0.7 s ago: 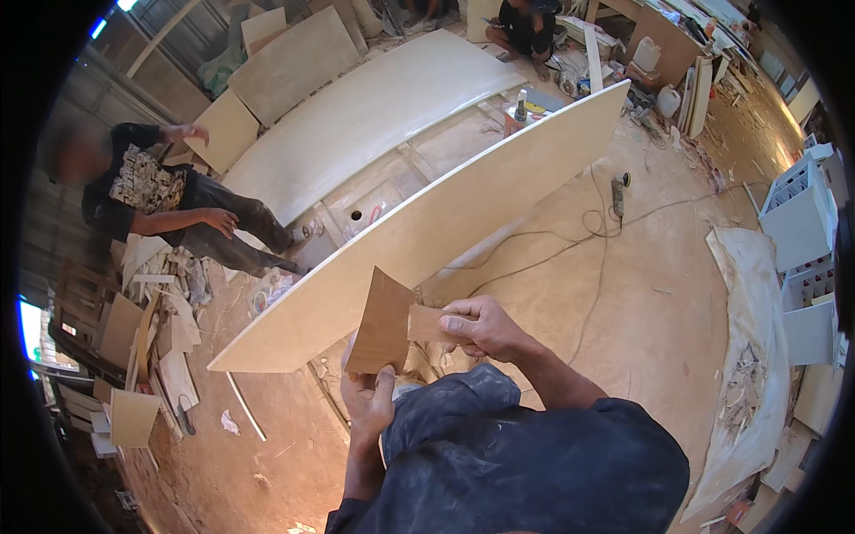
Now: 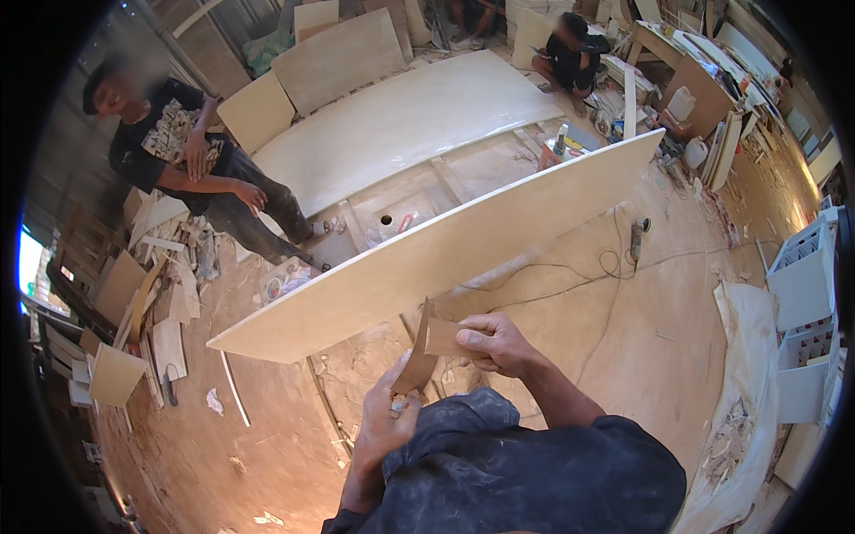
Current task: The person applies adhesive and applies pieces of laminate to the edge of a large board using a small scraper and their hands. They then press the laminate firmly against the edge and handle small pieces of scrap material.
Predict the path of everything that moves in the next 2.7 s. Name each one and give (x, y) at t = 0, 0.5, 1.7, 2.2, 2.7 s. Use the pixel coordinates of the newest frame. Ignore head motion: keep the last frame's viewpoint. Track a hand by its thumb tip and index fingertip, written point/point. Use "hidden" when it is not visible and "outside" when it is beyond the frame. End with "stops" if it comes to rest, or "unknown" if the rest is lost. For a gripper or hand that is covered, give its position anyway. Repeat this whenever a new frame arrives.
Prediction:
large brown laminate scraper sheet: (418, 356) (324, 349) (199, 476) (170, 466) (191, 484)
small narrow brown scraper: (448, 338) (386, 305) (199, 456) (187, 458) (204, 489)
left hand: (413, 395)/(407, 355) (328, 377)/(317, 354) (207, 482)/(204, 479) (178, 475)/(174, 470) (203, 501)/(193, 491)
right hand: (460, 330)/(449, 337) (398, 288)/(394, 310) (190, 447)/(198, 455) (183, 458)/(194, 463) (200, 488)/(211, 495)

